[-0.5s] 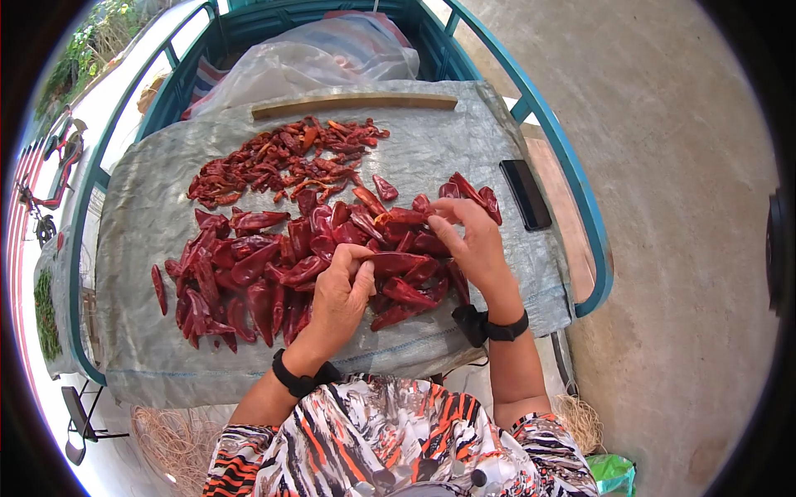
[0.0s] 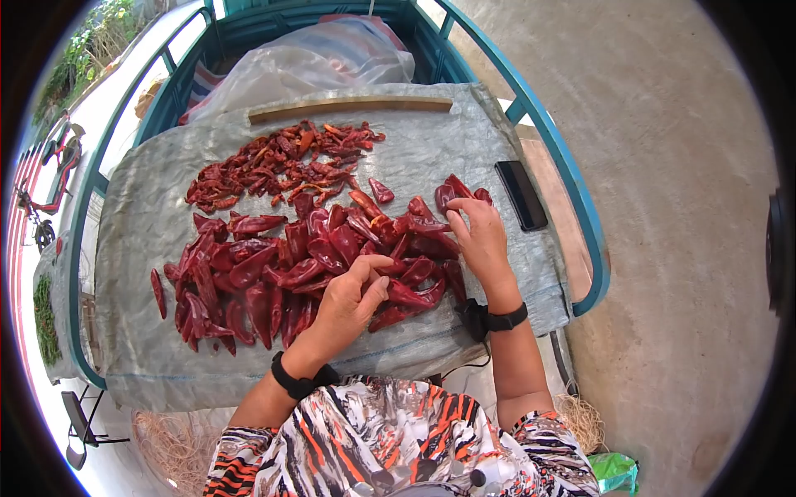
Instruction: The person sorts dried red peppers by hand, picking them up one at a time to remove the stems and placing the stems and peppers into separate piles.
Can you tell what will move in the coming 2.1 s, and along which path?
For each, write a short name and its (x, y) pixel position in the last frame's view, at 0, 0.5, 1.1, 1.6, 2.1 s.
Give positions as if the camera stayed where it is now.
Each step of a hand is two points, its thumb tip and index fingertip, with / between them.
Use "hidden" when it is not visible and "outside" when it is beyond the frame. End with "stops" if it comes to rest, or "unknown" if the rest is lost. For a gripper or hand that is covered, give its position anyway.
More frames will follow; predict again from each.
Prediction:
broad dark red dried pepper: (445, 198) (411, 230) (452, 220) (452, 220) hidden
slender red dried pepper: (461, 189) (461, 189) (463, 191) (457, 185) (420, 200)
left hand: (384, 282)/(389, 260) (388, 278)/(387, 250) (393, 295)/(401, 285) (396, 295)/(400, 267) (377, 272)/(386, 255)
right hand: (452, 214)/(453, 206) (433, 259)/(427, 251) (471, 206)/(473, 184) (463, 201)/(464, 183) (436, 213)/(431, 194)

